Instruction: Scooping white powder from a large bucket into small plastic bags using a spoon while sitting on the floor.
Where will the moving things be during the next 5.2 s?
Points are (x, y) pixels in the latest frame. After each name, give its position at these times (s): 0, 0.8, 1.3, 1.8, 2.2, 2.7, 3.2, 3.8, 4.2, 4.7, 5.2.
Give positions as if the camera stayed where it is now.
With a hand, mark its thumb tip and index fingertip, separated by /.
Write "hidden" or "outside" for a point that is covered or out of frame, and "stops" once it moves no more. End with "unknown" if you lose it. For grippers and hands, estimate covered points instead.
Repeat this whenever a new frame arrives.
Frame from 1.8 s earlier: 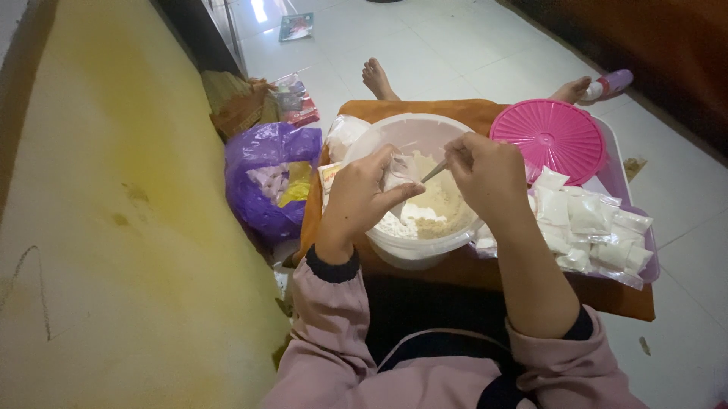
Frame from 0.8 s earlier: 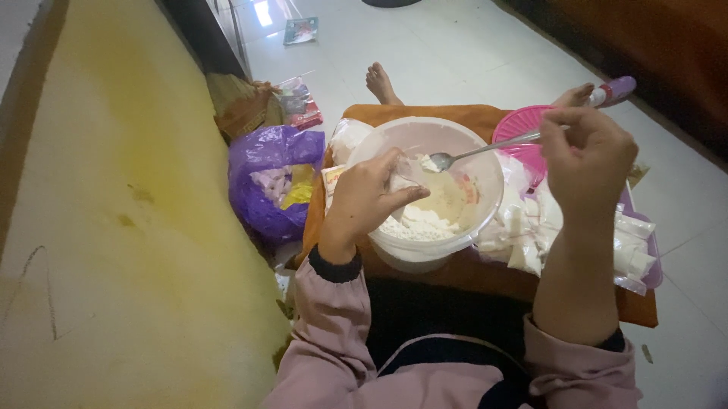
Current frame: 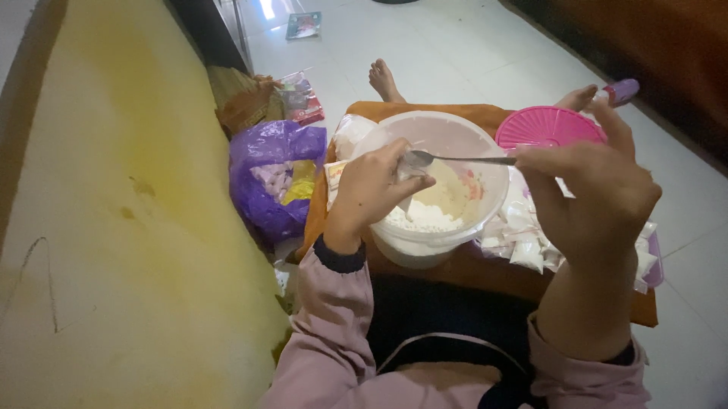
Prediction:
long metal spoon: (483, 160) (444, 162) (447, 177) (442, 175) (439, 175) (449, 162) (451, 153) (463, 149) (512, 122) (476, 162) (520, 124)
small clear plastic bag with white powder: (409, 178) (408, 159) (407, 162) (406, 162) (406, 163) (407, 162) (409, 161) (409, 161) (410, 171) (408, 174) (404, 161)
left hand: (430, 181)/(410, 162) (425, 165)/(407, 146) (426, 168)/(408, 151) (427, 172)/(408, 152) (427, 172)/(409, 152) (427, 172)/(409, 150) (426, 169)/(409, 151) (429, 171)/(410, 153) (427, 184)/(408, 153) (428, 181)/(408, 158) (420, 167)/(409, 146)
right hand: (516, 143)/(524, 159) (463, 144)/(463, 148) (468, 159)/(464, 155) (462, 159)/(461, 149) (467, 159)/(464, 146) (474, 145)/(474, 140) (481, 137)/(478, 136) (502, 127)/(498, 122) (585, 98)/(588, 96) (519, 138)/(526, 154) (594, 116)/(595, 135)

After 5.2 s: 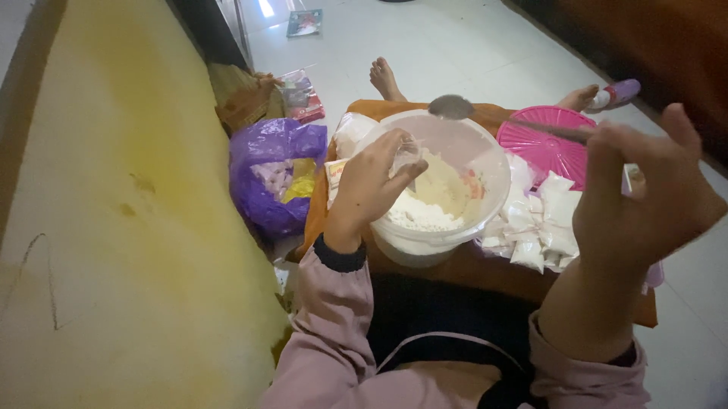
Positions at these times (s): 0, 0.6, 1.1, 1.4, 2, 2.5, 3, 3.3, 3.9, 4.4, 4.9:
long metal spoon: (523, 123) (442, 154) (443, 162) (445, 162) (443, 165) (437, 174) (447, 157) (452, 154) (505, 115) (475, 145) (499, 124)
left hand: (422, 166)/(411, 144) (429, 169)/(411, 150) (430, 169)/(409, 156) (430, 170)/(410, 155) (428, 172)/(409, 155) (429, 172)/(410, 156) (430, 171)/(409, 155) (428, 172)/(410, 157) (429, 183)/(408, 157) (427, 180)/(407, 155) (420, 165)/(405, 142)
right hand: (598, 115)/(599, 134) (462, 139)/(462, 138) (469, 141)/(465, 138) (472, 142)/(467, 139) (473, 144)/(467, 138) (464, 149)/(457, 142) (473, 139)/(469, 133) (490, 131)/(484, 122) (584, 82)/(584, 71) (526, 111)/(526, 129) (569, 103)/(570, 124)

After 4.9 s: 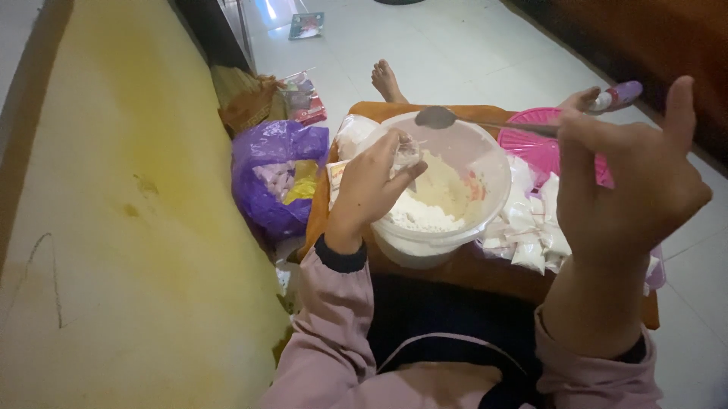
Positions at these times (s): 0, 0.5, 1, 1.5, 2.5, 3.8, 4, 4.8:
long metal spoon: (500, 125) (437, 171) (437, 179) (437, 180) (435, 180) (434, 177) (443, 166) (509, 128)
right hand: (570, 104)/(571, 125) (455, 148)/(453, 146) (454, 158)/(450, 158) (454, 159)/(450, 159) (457, 156)/(452, 153) (456, 154)/(452, 150) (467, 146)/(464, 142) (593, 89)/(592, 85)

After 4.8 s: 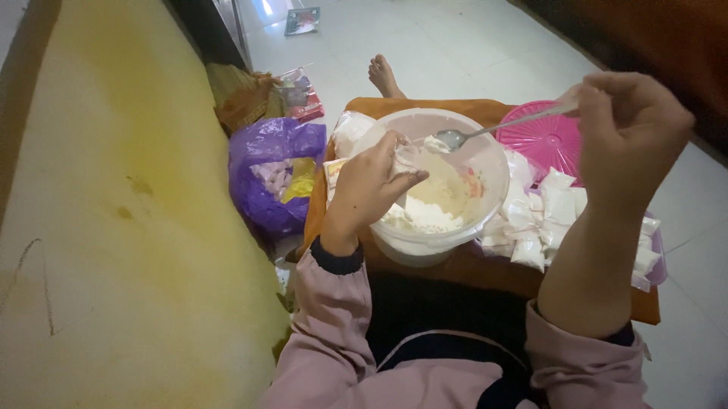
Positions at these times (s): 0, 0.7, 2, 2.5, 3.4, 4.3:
long metal spoon: (506, 124) (459, 149) hidden (446, 187) stops
small clear plastic bag with white powder: (405, 164) (402, 167) (405, 157) (422, 153) (424, 161) (424, 160)
left hand: (424, 173)/(404, 146) (424, 177)/(406, 151) (417, 170)/(407, 143) (421, 160)/(413, 142) (416, 145)/(422, 134) (415, 140)/(416, 125)
right hand: (591, 82)/(591, 78) (495, 118)/(496, 128) (417, 160)/(420, 151) (445, 146)/(441, 142) (444, 146)/(444, 149) (443, 156)/(446, 137)

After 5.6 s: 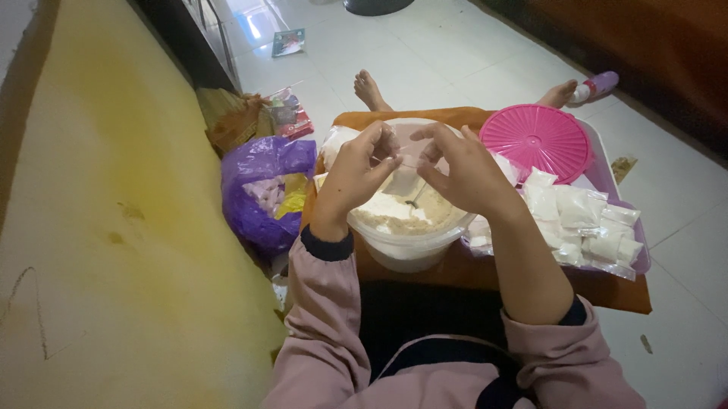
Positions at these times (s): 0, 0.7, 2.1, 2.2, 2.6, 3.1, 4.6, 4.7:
left hand: (398, 158)/(397, 148) (404, 173)/(402, 156) (402, 161)/(394, 141) (400, 158)/(391, 139) stops
right hand: (426, 168)/(416, 134) (426, 171)/(413, 139) (426, 163)/(430, 129) (428, 162)/(434, 127) (436, 155)/(445, 122) (439, 152)/(449, 123) (434, 147)/(433, 128) (436, 146)/(435, 128)

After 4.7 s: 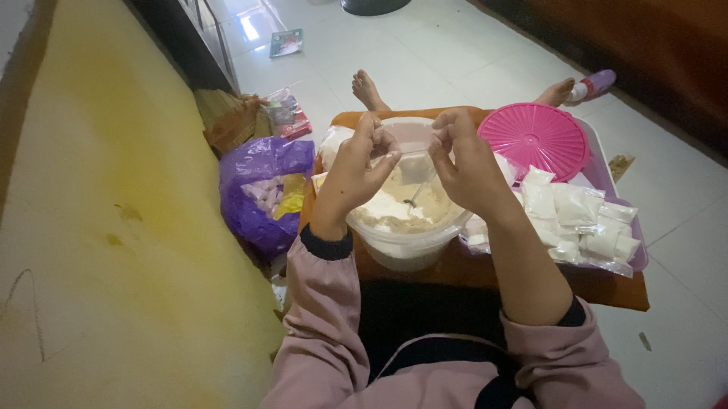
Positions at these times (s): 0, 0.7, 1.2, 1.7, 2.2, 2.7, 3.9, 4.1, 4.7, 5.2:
small clear plastic bag with white powder: (414, 162) (402, 167) (407, 178) (403, 177) (475, 137) (550, 186) hidden hidden hidden hidden
small empty clear plastic bag: hidden hidden hidden hidden hidden hidden hidden hidden (484, 154) (527, 109)
left hand: (397, 155)/(387, 135) (410, 181)/(402, 137) (404, 162)/(389, 136) (401, 159)/(386, 137) (400, 158)/(389, 140) stops
right hand: (435, 145)/(434, 126) (419, 161)/(421, 138) (420, 160)/(425, 135) (418, 164)/(418, 160) (496, 122)/(495, 127) (573, 204)/(571, 201) (517, 148)/(494, 158) (485, 169)/(492, 161) (491, 163)/(494, 161) (539, 100)/(546, 81)

